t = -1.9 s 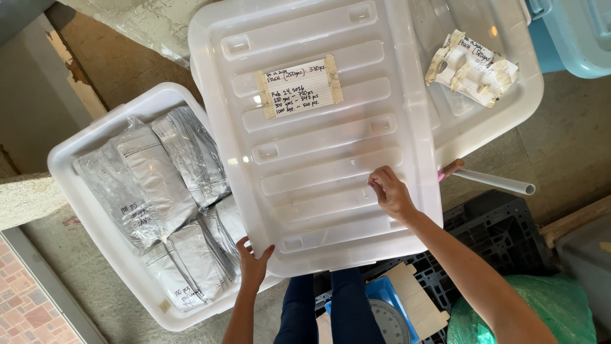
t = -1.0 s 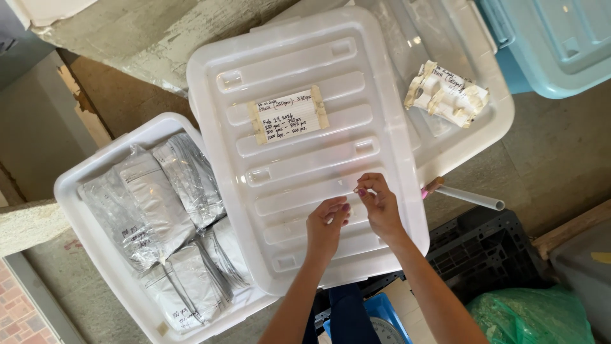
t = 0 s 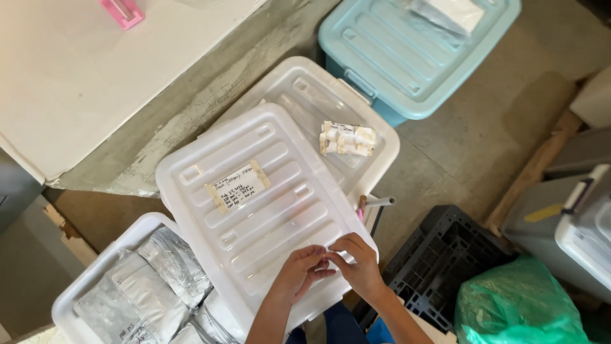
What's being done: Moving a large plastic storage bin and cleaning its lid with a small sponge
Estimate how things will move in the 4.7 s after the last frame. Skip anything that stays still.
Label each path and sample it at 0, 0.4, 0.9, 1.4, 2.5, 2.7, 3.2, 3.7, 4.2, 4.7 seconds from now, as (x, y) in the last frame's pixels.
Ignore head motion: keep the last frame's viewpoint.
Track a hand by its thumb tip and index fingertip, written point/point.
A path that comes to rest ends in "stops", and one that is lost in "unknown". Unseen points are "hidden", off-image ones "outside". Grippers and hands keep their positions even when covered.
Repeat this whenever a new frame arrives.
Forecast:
left hand: (325, 254)/(328, 257) (341, 281)/(344, 288) (396, 327)/(397, 326) (405, 336)/(407, 335) (337, 241)/(343, 233) (309, 213)/(308, 203) (301, 212)/(300, 207) (302, 204)/(301, 200) (301, 206)/(301, 202) (299, 210)/(299, 206)
right hand: (327, 254)/(329, 252) (350, 298)/(351, 291) outside outside (359, 226)/(352, 229) (356, 176)/(355, 189) (343, 135)/(343, 132) (353, 142)/(351, 131) (350, 133)/(350, 134) (352, 132)/(347, 134)

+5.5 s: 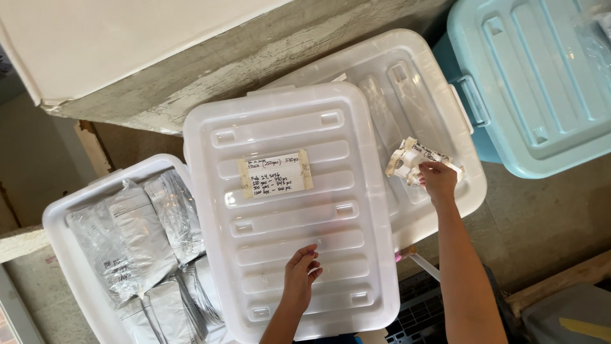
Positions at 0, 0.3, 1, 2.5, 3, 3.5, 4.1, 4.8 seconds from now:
translucent white bin lid with taped handwritten label: (291, 212) (291, 212) (291, 212) (274, 236) (231, 255) (143, 295) (171, 314) (167, 325)
small orange mesh sponge with gray trim: hidden hidden hidden hidden (321, 214) (322, 217) (258, 277) outside
left hand: (312, 255)/(317, 247) (304, 259)/(308, 251) (298, 264)/(297, 255) (178, 319)/(184, 321) unknown
right hand: (421, 168)/(421, 166) (429, 168)/(427, 160) (420, 179)/(412, 175) (386, 219)/(387, 228) (292, 245)/(278, 244) (324, 227)/(325, 219) (254, 278)/(252, 279) outside

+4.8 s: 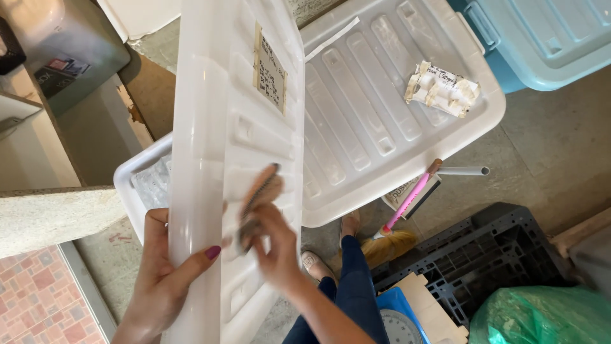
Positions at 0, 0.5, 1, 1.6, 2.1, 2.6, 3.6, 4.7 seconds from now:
translucent white bin lid with taped handwritten label: (243, 153) (233, 163) (229, 160) (229, 164) (230, 165) (231, 166) (239, 142) (246, 94)
small orange mesh sponge with gray trim: (260, 199) (253, 208) (272, 210) (303, 199) (305, 198) (303, 193) (323, 192) (323, 192)
left hand: (213, 249)/(187, 226) (209, 247)/(181, 225) (196, 247)/(167, 219) (197, 248)/(167, 222) (197, 250)/(169, 216) (202, 250)/(173, 223) (201, 254)/(177, 231) (235, 191)/(207, 178)
right hand: (257, 233)/(248, 216) (242, 239)/(237, 232) (269, 237)/(264, 236) (300, 214)/(294, 212) (284, 222)/(285, 219) (283, 220)/(282, 221) (379, 166)/(387, 163) (448, 85)/(456, 85)

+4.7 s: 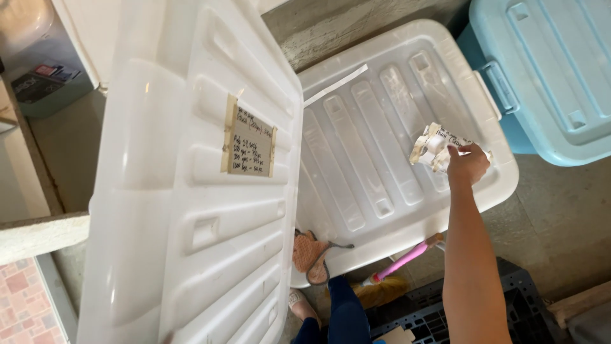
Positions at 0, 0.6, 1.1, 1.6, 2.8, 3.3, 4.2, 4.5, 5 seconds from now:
translucent white bin lid with taped handwritten label: (205, 201) (191, 245) (192, 258) (198, 248) stops
small orange mesh sponge with gray trim: (308, 253) (296, 254) (270, 260) (273, 250) (279, 240) (279, 231) stops
left hand: (181, 318)/(148, 298) outside outside outside outside outside outside outside outside
right hand: (453, 148)/(461, 150) (296, 256)/(295, 249) (265, 256)/(266, 250) (266, 248)/(266, 247) (267, 246)/(266, 240) (268, 250)/(263, 247) (267, 245)/(261, 243) stops

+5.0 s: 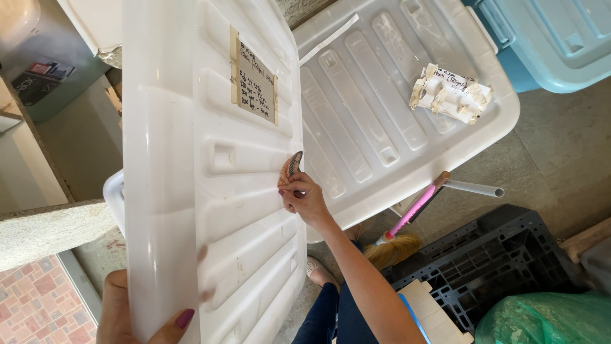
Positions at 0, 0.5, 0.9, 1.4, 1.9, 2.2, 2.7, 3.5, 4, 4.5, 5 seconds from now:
left hand: (189, 306)/(159, 289) (184, 317)/(150, 295) (190, 319)/(158, 295) (191, 313)/(160, 287) (192, 314)/(161, 288) (194, 314)/(163, 289) (192, 314)/(163, 289) (191, 315)/(159, 289) (190, 312)/(160, 284) (191, 308)/(158, 286) (188, 307)/(156, 283)

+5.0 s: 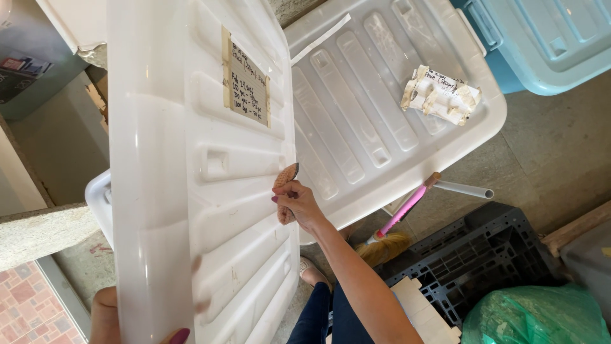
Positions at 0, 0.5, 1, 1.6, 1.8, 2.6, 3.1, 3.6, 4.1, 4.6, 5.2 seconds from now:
translucent white bin lid with taped handwritten label: (212, 172) (212, 172) (213, 172) (214, 174) (216, 173) (211, 174) (212, 176) (213, 176) (212, 177) (212, 177) (184, 229)
small orange mesh sponge with gray trim: (285, 189) (287, 192) (287, 191) (288, 193) (289, 190) (289, 190) (287, 194) (288, 194) (288, 195) (288, 195) (260, 250)
left hand: (183, 330)/(148, 305) (186, 328)/(151, 302) (189, 329)/(153, 301) (191, 326)/(155, 296) (191, 327)/(155, 297) (185, 333)/(149, 301) (181, 336)/(143, 306) (182, 332)/(147, 307) (181, 330)/(146, 310) (186, 326)/(148, 302) outside/(185, 333)
right hand: (271, 201)/(274, 192) (274, 200)/(276, 192) (274, 199)/(278, 194) (275, 203)/(278, 194) (269, 203)/(275, 194) (278, 199)/(277, 191) (289, 193)/(285, 193) (288, 198)/(290, 197) (290, 198)/(289, 196) (289, 195)/(286, 191) (262, 260)/(261, 259)

